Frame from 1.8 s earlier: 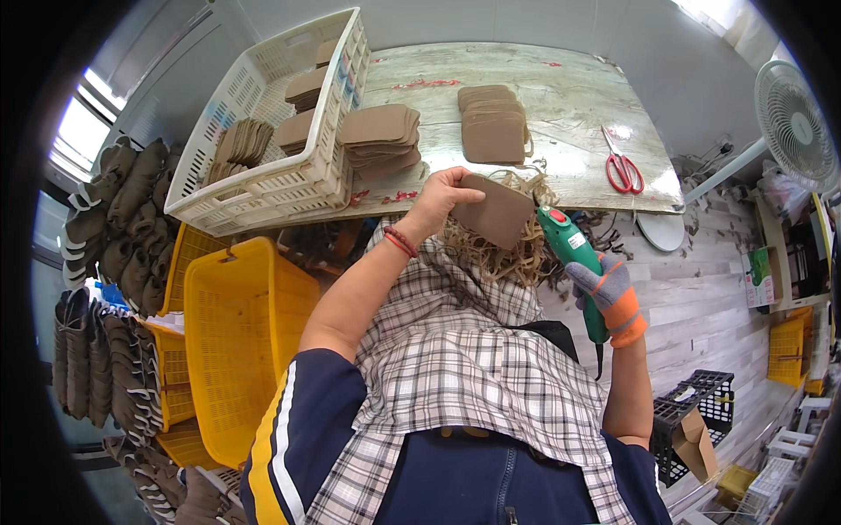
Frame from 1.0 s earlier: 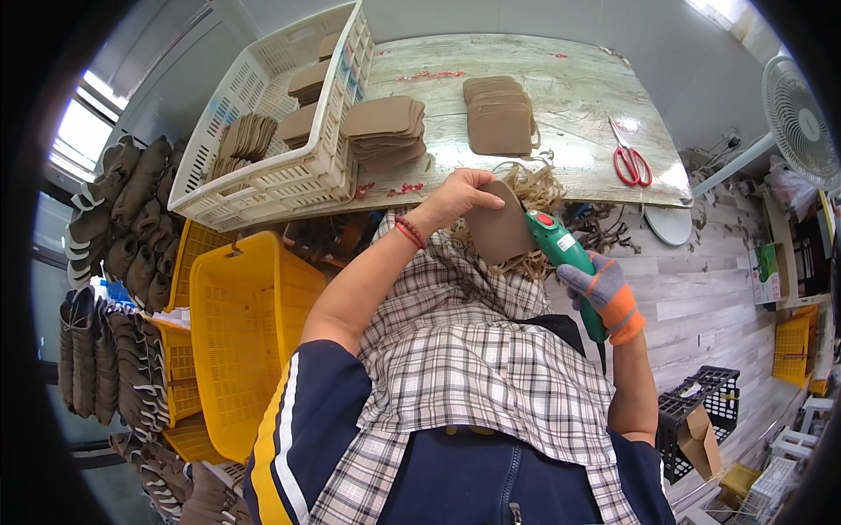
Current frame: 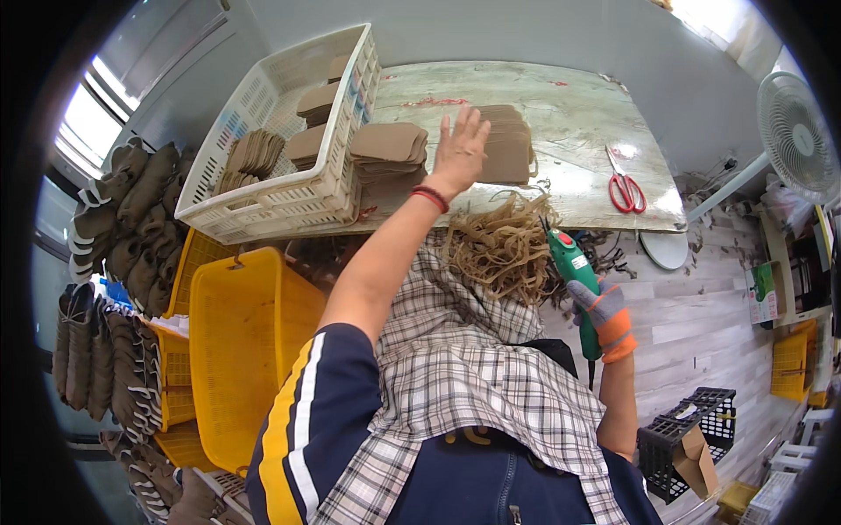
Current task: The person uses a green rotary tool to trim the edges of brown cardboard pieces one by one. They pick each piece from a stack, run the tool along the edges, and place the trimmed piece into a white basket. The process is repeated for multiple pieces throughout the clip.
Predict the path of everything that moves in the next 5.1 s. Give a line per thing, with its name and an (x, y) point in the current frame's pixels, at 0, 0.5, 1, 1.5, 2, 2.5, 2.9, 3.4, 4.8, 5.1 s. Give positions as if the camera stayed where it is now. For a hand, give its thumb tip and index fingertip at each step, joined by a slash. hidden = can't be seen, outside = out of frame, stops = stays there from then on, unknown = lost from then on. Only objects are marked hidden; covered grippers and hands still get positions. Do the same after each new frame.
green electric trimming tool: (577, 278) (576, 272) (585, 257) (592, 251) (604, 264) (587, 281) (582, 279) (576, 282) (560, 277) (577, 276)
brown rounded cardboard piece: (502, 159) (488, 166) (519, 163) (540, 198) (537, 203) (522, 228) (515, 238) (493, 219) (500, 271) (430, 160)
left hand: (482, 154)/(486, 125) (489, 172)/(477, 168) (521, 172)/(512, 160) (543, 206)/(540, 191) (528, 216)/(531, 195) (510, 234)/(523, 214) (503, 236)/(512, 218) (484, 198)/(487, 188) (510, 259)/(518, 249) (425, 144)/(429, 132)
right hand: (570, 285)/(576, 290) (568, 276)/(575, 283) (577, 259)/(581, 269) (583, 254)/(588, 264) (599, 266)/(602, 277) (581, 288)/(587, 293) (575, 285)/(580, 287) (570, 292)/(575, 297) (552, 289)/(558, 288) (570, 287)/(576, 288)

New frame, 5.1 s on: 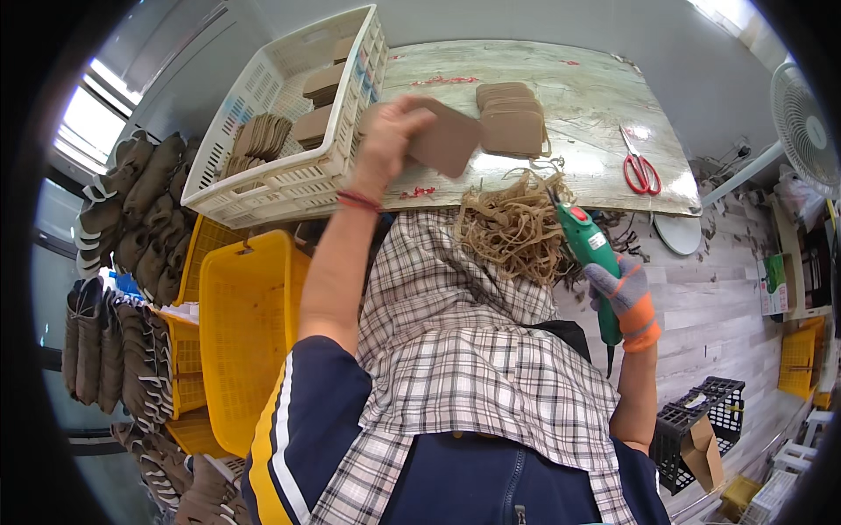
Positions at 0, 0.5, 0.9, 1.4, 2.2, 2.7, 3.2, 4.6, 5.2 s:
green electric trimming tool: (593, 256) (596, 254) (593, 247) (608, 229) (609, 229) (626, 225) (632, 250) (601, 272) (588, 269)
brown rounded cardboard piece: (440, 136) (440, 174) stops
brown rounded cardboard piece: (513, 133) (513, 133) (513, 137) (539, 131) (553, 145) (574, 181) (561, 178) (515, 212) (522, 247)
left hand: (435, 120)/(439, 108) (490, 129)/(491, 103) (494, 143)/(488, 129) (538, 149)/(532, 134) (549, 159)/(550, 151) (566, 193)/(565, 178) (541, 185)/(546, 169) (507, 190)/(513, 181) (524, 231)/(532, 224)
right hand: (585, 267)/(592, 269) (586, 268)/(591, 273) (581, 266)/(588, 273) (599, 241)/(603, 251) (599, 238)/(604, 245) (613, 230)/(616, 242) (621, 257)/(624, 269) (590, 285)/(593, 286) (575, 281)/(581, 282)

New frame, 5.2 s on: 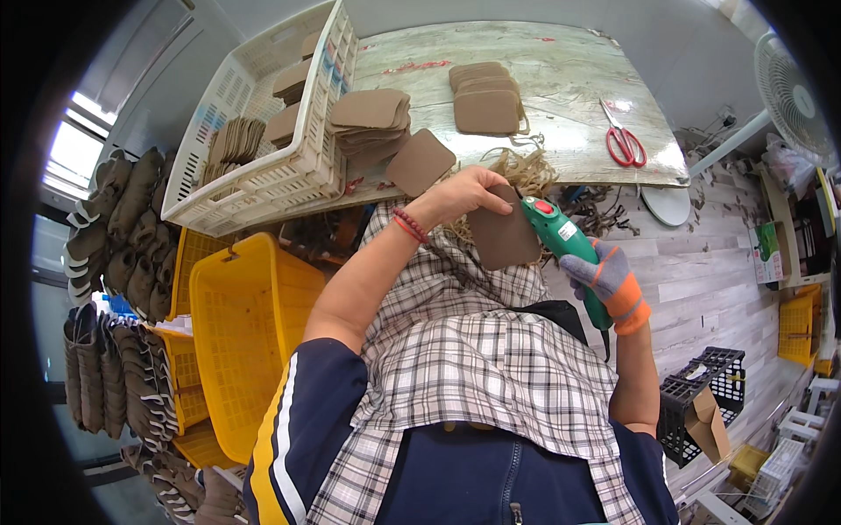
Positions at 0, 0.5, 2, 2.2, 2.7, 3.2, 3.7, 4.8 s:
green electric trimming tool: (569, 247) (567, 205) (403, 40) stops
brown rounded cardboard piece: (420, 163) (420, 163) (420, 163) (427, 144) (472, 137) (460, 133) (461, 130) (422, 103)
brown rounded cardboard piece: (503, 228) (367, 97) hidden hidden hidden hidden hidden hidden
stack of trimmed brown pieces: (372, 126) (372, 126) (372, 126) (373, 129) (395, 128) (389, 131) (390, 133) (399, 123)
left hand: (507, 212)/(515, 204) (350, 87)/(344, 71) (369, 175)/(354, 178) (361, 156)/(354, 165) (364, 136)/(369, 130) (372, 135)/(350, 135) (368, 132)/(362, 138) (406, 145)/(356, 118)
right hand: (562, 260)/(569, 260) (576, 220)/(582, 221) (397, 82)/(411, 74) (371, 93)/(379, 99) (415, 115)/(440, 107) (405, 124)/(430, 111) (408, 121)/(442, 113) (413, 144)/(437, 115)

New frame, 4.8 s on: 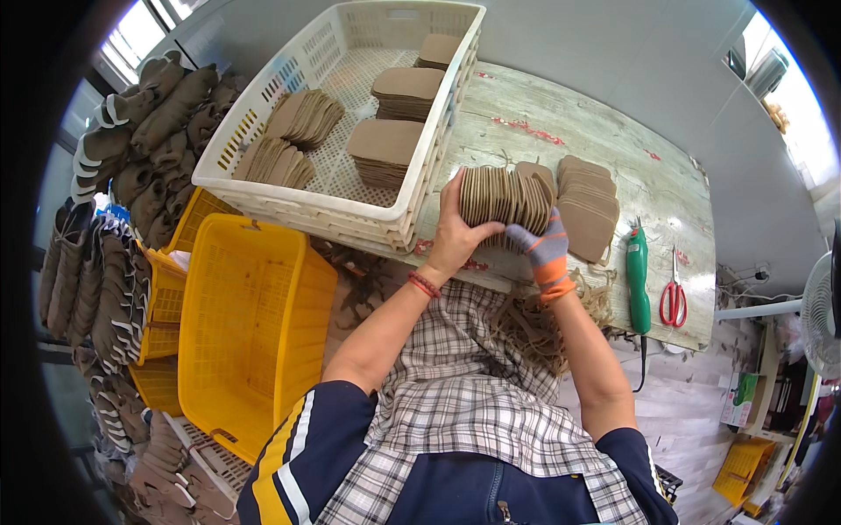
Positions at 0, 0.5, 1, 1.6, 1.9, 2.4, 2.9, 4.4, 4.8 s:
stack of trimmed brown pieces: (505, 203) (500, 225) (516, 243) (354, 103) (328, 148) (328, 157) (337, 169) (366, 185) (369, 186)
left hand: (503, 230)/(461, 171) (475, 211)/(447, 205) (492, 246)/(476, 215) (298, 94)/(321, 63) (284, 129)/(300, 120) (298, 125)/(314, 134) (302, 151)/(324, 149) (345, 177)/(356, 174) (358, 176)/(362, 179)
right hand: (508, 229)/(535, 199) (518, 209)/(534, 222) (561, 238)/(556, 233) (423, 93)/(398, 74) (363, 114)/(359, 125) (336, 130)/(337, 153) (335, 147)/(343, 166) (409, 188)/(367, 168) (350, 144)/(374, 155)

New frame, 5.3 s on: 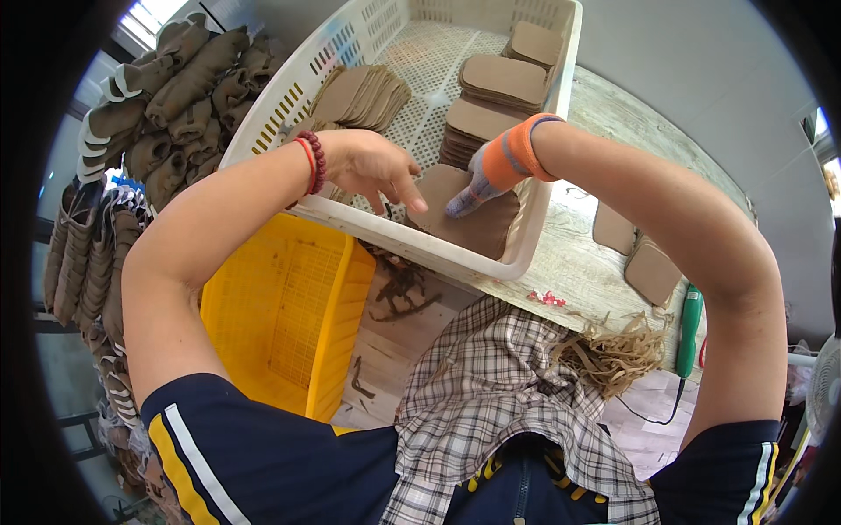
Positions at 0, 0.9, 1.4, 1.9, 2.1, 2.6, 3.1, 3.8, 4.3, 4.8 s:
brown rounded cardboard piece: (615, 226) (615, 226) (568, 215) (580, 229) stops
left hand: (418, 210)/(406, 179) (441, 199)/(443, 158) (420, 306)/(434, 285) (245, 133)/(242, 121) (292, 121)/(281, 100) (370, 112)/(331, 72) (385, 121)/(349, 66) (370, 120)/(371, 67) (365, 118)/(374, 75) (362, 115)/(371, 73)
right hand: (452, 214)/(483, 185) (617, 192)/(635, 186) (551, 236)/(565, 203) (567, 326)/(572, 298) (544, 344)/(547, 319) (539, 337)/(538, 318) stops

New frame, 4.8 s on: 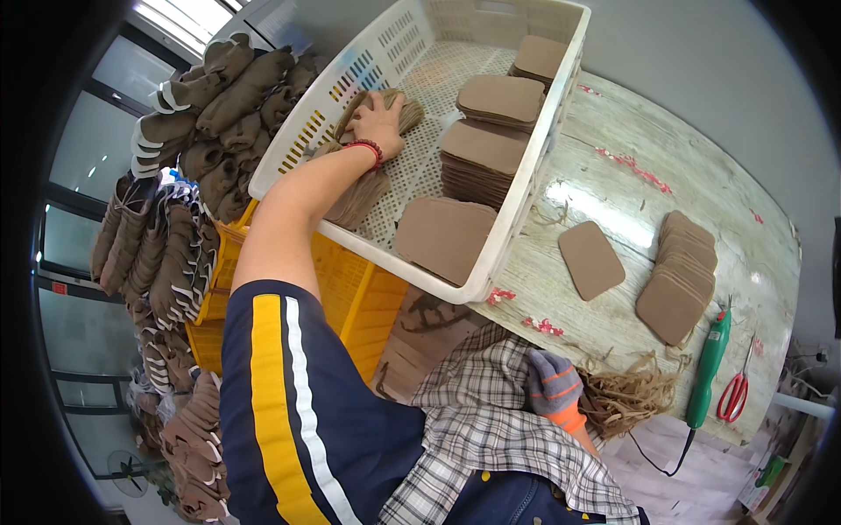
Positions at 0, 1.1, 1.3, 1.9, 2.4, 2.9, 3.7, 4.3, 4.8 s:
stack of untrimmed brown pieces: (384, 118) (592, 97) (692, 344) (662, 317) (665, 311) (670, 316) stops
brown cardboard piece with white label: hidden hidden (357, 118) (357, 118) (357, 118) (357, 118) (364, 67) (704, 317) (700, 331)
left hand: (390, 137)/(398, 96) (550, 129)/(602, 2) (658, 339)/(710, 371) (656, 331)/(689, 352) (649, 342)/(664, 270) (341, 93)/(348, 91) (352, 79)/(347, 75) (668, 315)/(677, 318) (604, 314)/(634, 316)
right hand: (537, 370)/(535, 353) (538, 373)/(545, 352) (570, 389)/(587, 371) (703, 334)/(689, 316) (688, 314)/(692, 305) (724, 389)/(743, 378) (704, 400)/(716, 390) (679, 409)/(691, 399) (668, 404)/(681, 393)

